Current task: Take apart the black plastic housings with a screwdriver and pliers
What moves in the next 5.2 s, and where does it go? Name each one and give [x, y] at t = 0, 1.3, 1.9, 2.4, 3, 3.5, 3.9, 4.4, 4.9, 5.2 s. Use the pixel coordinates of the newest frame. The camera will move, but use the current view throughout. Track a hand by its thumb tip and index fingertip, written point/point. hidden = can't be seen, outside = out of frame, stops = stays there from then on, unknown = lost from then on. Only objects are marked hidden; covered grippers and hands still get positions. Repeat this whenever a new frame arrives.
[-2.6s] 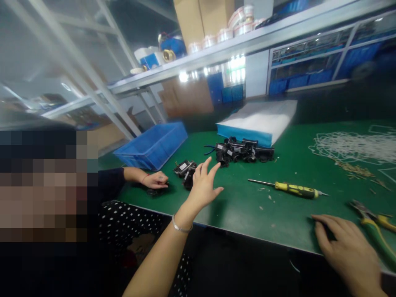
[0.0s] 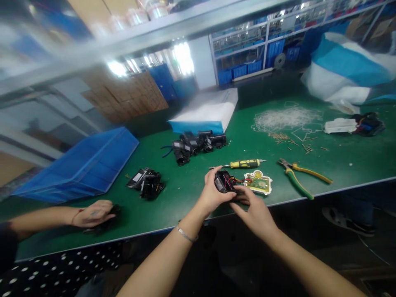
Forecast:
black plastic housing: [225, 182] [226, 188] [224, 185] [226, 188] stops
white-framed circuit board with wires: [257, 183] [270, 172] [262, 183] stops
yellow and green pliers: [298, 174] [298, 174] [298, 174] [295, 172] [261, 208] [258, 215] [255, 211] stops
left hand: [233, 194]/[221, 168] [232, 202]/[229, 173] [232, 204]/[231, 183] [230, 206]/[233, 184] [224, 206]/[234, 189] [225, 205]/[232, 196] [226, 205]/[232, 198] [225, 207]/[229, 200] stops
right hand: [236, 203]/[235, 188] [266, 181]/[268, 161] [268, 186]/[277, 167] [293, 177]/[300, 165] [268, 202]/[256, 202] [261, 207]/[249, 208] [256, 202]/[246, 203] [255, 202]/[246, 203] [252, 204]/[247, 207] [251, 204]/[247, 207]

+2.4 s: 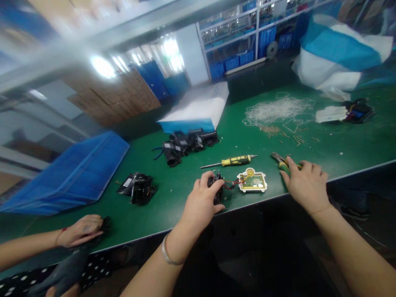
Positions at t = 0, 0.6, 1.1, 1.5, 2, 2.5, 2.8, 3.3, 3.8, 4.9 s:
black plastic housing: [216, 188] [214, 187] [214, 190] [214, 191] [214, 191] [213, 191] [213, 190] [214, 191] [212, 191] [195, 188]
white-framed circuit board with wires: [252, 181] [252, 181] [252, 181] [252, 181] [252, 181] [252, 181] [252, 181] [252, 181] [252, 181] [271, 179]
yellow and green pliers: [287, 165] [251, 205] [249, 212] [246, 208] [244, 206] [245, 206] [245, 207] [245, 204] [280, 163] [287, 166]
left hand: [221, 206]/[223, 184] [216, 206]/[224, 189] [216, 206]/[223, 196] [216, 206]/[223, 198] [216, 207]/[220, 200] [215, 208]/[220, 199] [215, 207]/[219, 199] [215, 208]/[218, 198] [219, 201]/[218, 193] [202, 196]/[193, 173]
right hand: [284, 171]/[291, 159] [257, 201]/[244, 201] [250, 205]/[239, 207] [246, 201]/[236, 202] [244, 201]/[236, 202] [241, 203]/[237, 207] [241, 203]/[237, 207] [241, 204]/[238, 206] [278, 168]/[287, 154] [248, 183]/[243, 176]

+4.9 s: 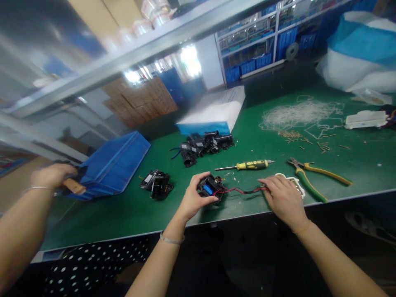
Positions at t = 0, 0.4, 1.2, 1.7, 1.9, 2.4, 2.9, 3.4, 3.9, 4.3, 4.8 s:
black plastic housing: [210, 189] [218, 190] [225, 192] [216, 183] [215, 184] [211, 181] [213, 177] [198, 172] [226, 170] [227, 161] [218, 161]
white-framed circuit board with wires: [291, 186] [276, 187] [276, 187] [276, 187] [276, 187] [276, 187] [276, 187] [276, 187] [248, 187] [238, 192] [227, 203]
left hand: [217, 198]/[208, 174] [227, 205]/[220, 177] [230, 204]/[229, 180] [218, 193]/[217, 171] [219, 194]/[218, 175] [220, 188]/[203, 168] [218, 175]/[198, 159] [205, 165]/[179, 156] [223, 153]/[224, 156] [228, 150]/[228, 155] [211, 146]/[216, 151]
right hand: [265, 189]/[259, 181] [244, 204]/[232, 192] [233, 192]/[239, 205] [248, 191]/[250, 207] [243, 191]/[243, 196] [226, 191]/[224, 184] [219, 194]/[227, 195] [230, 191]/[238, 195] [254, 161]/[242, 176] [249, 162]/[247, 183] [224, 178]/[229, 201]

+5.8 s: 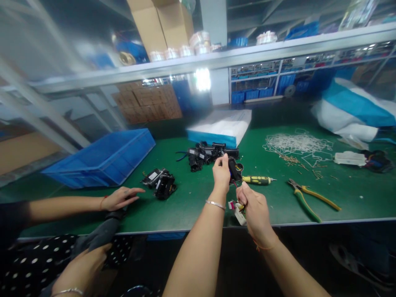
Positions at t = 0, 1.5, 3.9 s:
black plastic housing: hidden [241, 178] [187, 184]
white-framed circuit board with wires: [239, 214] outside hidden
right hand: [246, 183]/[246, 204] outside [305, 195]/[303, 195]

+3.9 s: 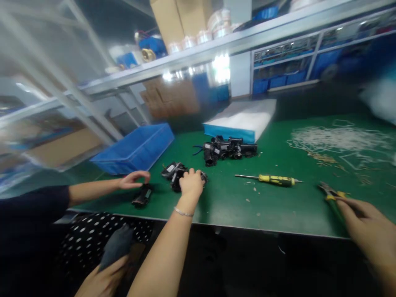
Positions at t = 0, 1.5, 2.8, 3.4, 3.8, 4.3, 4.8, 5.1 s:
yellow and green pliers: [334, 199] [334, 199] [334, 199] [331, 199] [331, 208] [277, 228] stops
black plastic housing: hidden outside [267, 194] stops
white-framed circuit board with wires: hidden outside [250, 210] [247, 209] stops
left hand: [189, 200]/[185, 197] [293, 190]/[299, 176] [255, 195]/[255, 196] [259, 197]/[259, 199] [258, 200]/[257, 201] stops
right hand: [338, 203]/[335, 202] outside [273, 194]/[278, 193] [326, 207]/[346, 194] [338, 212]/[318, 205] [282, 232]/[274, 238] [280, 233]/[268, 228] [278, 231]/[268, 228]

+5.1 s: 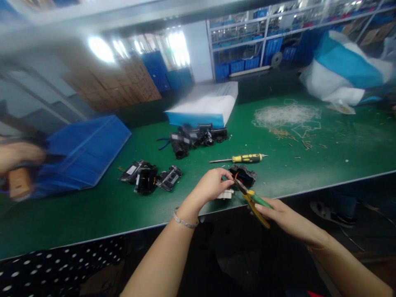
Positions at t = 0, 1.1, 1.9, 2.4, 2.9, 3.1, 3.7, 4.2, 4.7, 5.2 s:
yellow and green pliers: [254, 200] [254, 199] [251, 197] [285, 166] [300, 173] stops
black plastic housing: [243, 177] [243, 177] [243, 177] [243, 177] [240, 176] [256, 167] [293, 160] [312, 155] [295, 156] [259, 164]
white-framed circuit board with wires: [225, 194] [225, 195] [224, 195] [224, 195] [225, 194] [226, 190] [250, 185] [244, 182] [215, 179] [203, 181]
left hand: [233, 183]/[233, 183] [232, 183]/[234, 184] [232, 183]/[232, 184] [232, 180]/[231, 181] [230, 178]/[229, 180] [229, 180]/[228, 181] [251, 203]/[242, 174] [244, 192]/[244, 170] [214, 189]/[218, 169] [246, 167]/[240, 169]
right hand: [256, 205]/[247, 205] [254, 204]/[247, 203] [249, 205]/[248, 208] [281, 173]/[291, 158] [242, 178]/[242, 172] [258, 167]/[259, 164] [293, 161]/[293, 158] [311, 157]/[311, 153] [297, 156]/[297, 154] [262, 165]/[261, 159]

